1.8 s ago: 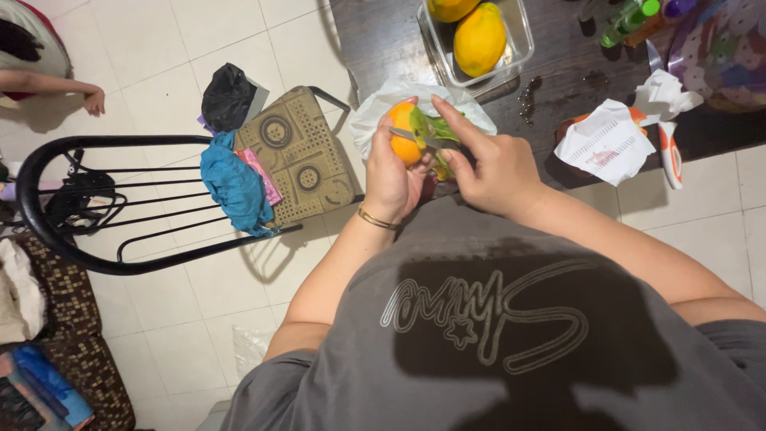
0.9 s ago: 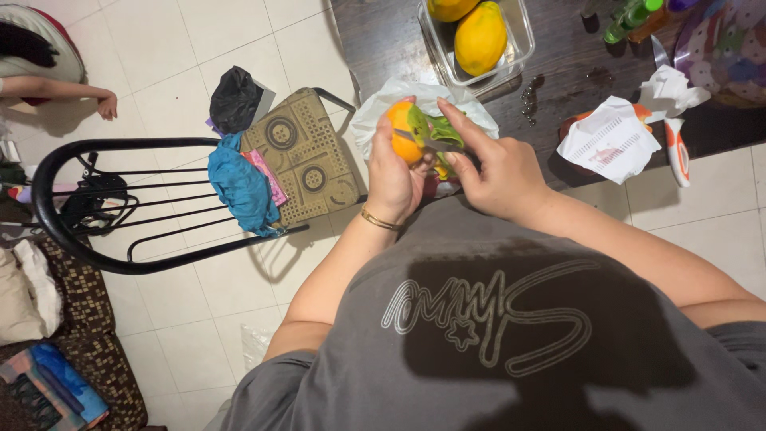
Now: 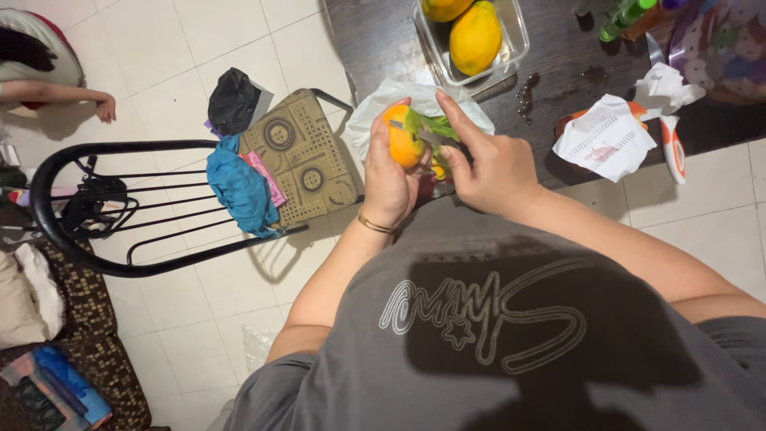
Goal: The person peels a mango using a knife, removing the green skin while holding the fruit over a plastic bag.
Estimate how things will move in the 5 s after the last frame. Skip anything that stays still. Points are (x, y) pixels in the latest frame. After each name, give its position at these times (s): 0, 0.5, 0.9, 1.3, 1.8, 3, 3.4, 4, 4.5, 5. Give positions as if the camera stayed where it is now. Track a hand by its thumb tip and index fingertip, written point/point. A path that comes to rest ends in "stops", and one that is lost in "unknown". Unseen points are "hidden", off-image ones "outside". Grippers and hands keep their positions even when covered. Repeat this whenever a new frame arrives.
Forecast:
partly peeled orange mango: (403, 134) (407, 139) (406, 143) (410, 145) (413, 147) (396, 147) (403, 138) (412, 135) stops
small black-handled knife: (438, 139) (439, 137) (435, 135) (433, 131) (436, 129) (452, 118) (427, 162) (432, 158) (432, 150) (435, 146)
left hand: (381, 121)/(407, 100) (384, 126)/(413, 104) (384, 130)/(412, 108) (387, 131)/(414, 107) (390, 129)/(421, 110) (373, 128)/(407, 123) (379, 124)/(413, 115) (393, 119)/(426, 111) (395, 120)/(427, 115) (390, 116)/(423, 107)
right hand: (443, 151)/(439, 90) (446, 149)/(432, 99) (443, 147)/(423, 113) (442, 143)/(426, 116) (442, 140)/(425, 117) (460, 132)/(456, 84) (438, 176)/(418, 136) (444, 169)/(424, 134) (445, 163)/(429, 138) (450, 157)/(428, 126)

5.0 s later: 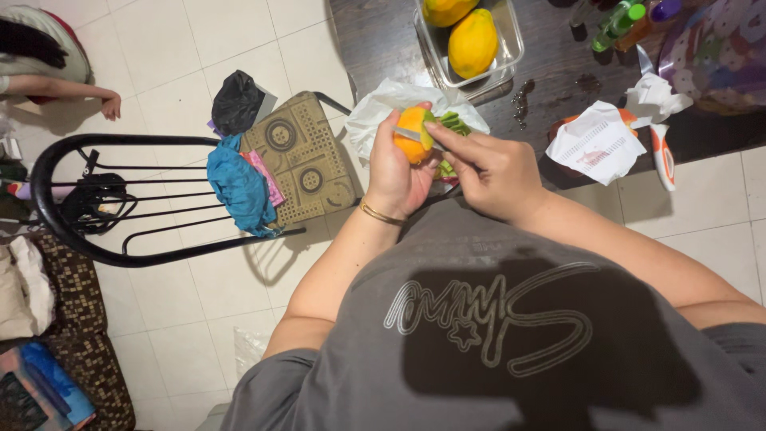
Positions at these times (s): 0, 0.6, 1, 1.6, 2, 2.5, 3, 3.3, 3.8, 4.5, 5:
partly peeled orange mango: (414, 134) (413, 133) (406, 135) (409, 137) (415, 136) (412, 134) (416, 139) (414, 137) (416, 141) (410, 146) (395, 150)
small black-handled knife: (437, 145) (447, 145) (447, 146) (446, 143) (445, 144) (447, 149) (442, 144) (448, 141) (447, 137) (453, 126) (445, 133)
left hand: (392, 115)/(426, 108) (391, 112)/(427, 102) (386, 115)/(423, 105) (389, 116)/(426, 102) (394, 115)/(434, 105) (385, 113)/(423, 104) (397, 121)/(425, 106) (391, 116)/(426, 109) (391, 119)/(427, 111) (387, 124)/(426, 123) (370, 126)/(409, 124)
right hand: (452, 156)/(431, 125) (453, 158)/(451, 109) (456, 160)/(453, 105) (463, 158)/(440, 126) (478, 158)/(433, 134) (459, 162)/(446, 112) (453, 158)/(442, 102) (460, 155)/(449, 100) (460, 148)/(442, 104) (470, 144)/(452, 113) (461, 143)/(437, 111)

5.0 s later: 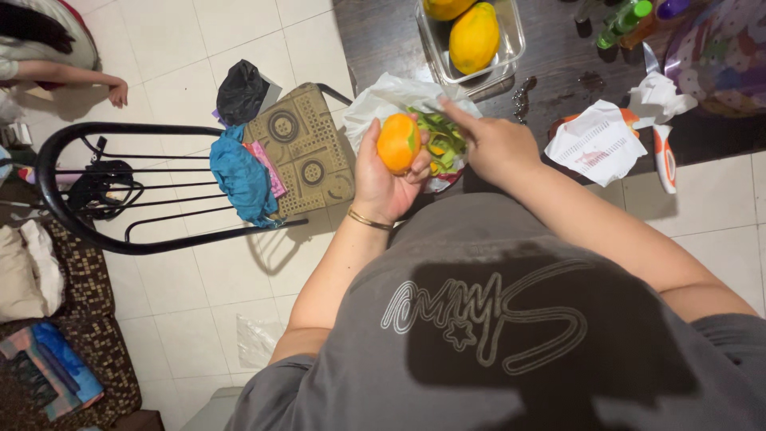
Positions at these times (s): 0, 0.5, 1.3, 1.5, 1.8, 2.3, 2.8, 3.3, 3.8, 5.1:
partly peeled orange mango: (399, 142) (411, 135) (415, 134) (417, 137) (417, 139) (417, 142) (418, 146) (419, 150) (395, 146) (425, 110)
small black-handled knife: (450, 126) (440, 154) (444, 143) (444, 144) (443, 141) (448, 138) (443, 137) (451, 126) (458, 128) (517, 28)
clear plastic container with two mangoes: (470, 26) (470, 26) (470, 26) (470, 26) (470, 26) (470, 26) (470, 26) (470, 26) (470, 26) outside
left hand: (374, 118)/(414, 116) (388, 115)/(423, 107) (395, 111)/(430, 109) (396, 113)/(433, 112) (398, 116)/(431, 114) (399, 118)/(435, 118) (401, 122)/(438, 122) (403, 124)/(433, 129) (375, 124)/(410, 123) (410, 90)/(424, 89)
right hand: (466, 136)/(442, 103) (452, 166)/(435, 113) (458, 156)/(444, 101) (457, 155)/(444, 101) (454, 152)/(442, 96) (456, 151)/(446, 95) (459, 146)/(432, 121) (458, 137)/(442, 116) (467, 129)/(440, 102) (511, 43)/(543, 16)

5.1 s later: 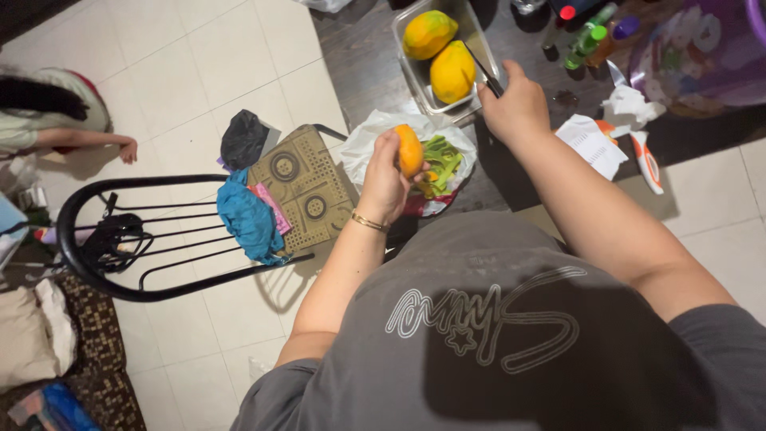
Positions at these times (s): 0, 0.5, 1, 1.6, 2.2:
partly peeled orange mango: (407, 150) (407, 155) (415, 152) (400, 141) (402, 134)
small black-handled knife: (485, 73) (488, 62) (519, 86) (519, 79) (509, 89)
clear plastic container with two mangoes: (445, 54) (449, 55) (474, 78) stops
left hand: (392, 134)/(405, 131) (410, 143)/(400, 135) (426, 147)/(407, 134) (416, 146)/(387, 123) (409, 144)/(394, 117)
right hand: (481, 86)/(507, 61) (494, 86)/(500, 76) (519, 112)/(532, 93) (518, 101)/(528, 82) (510, 108)/(516, 90)

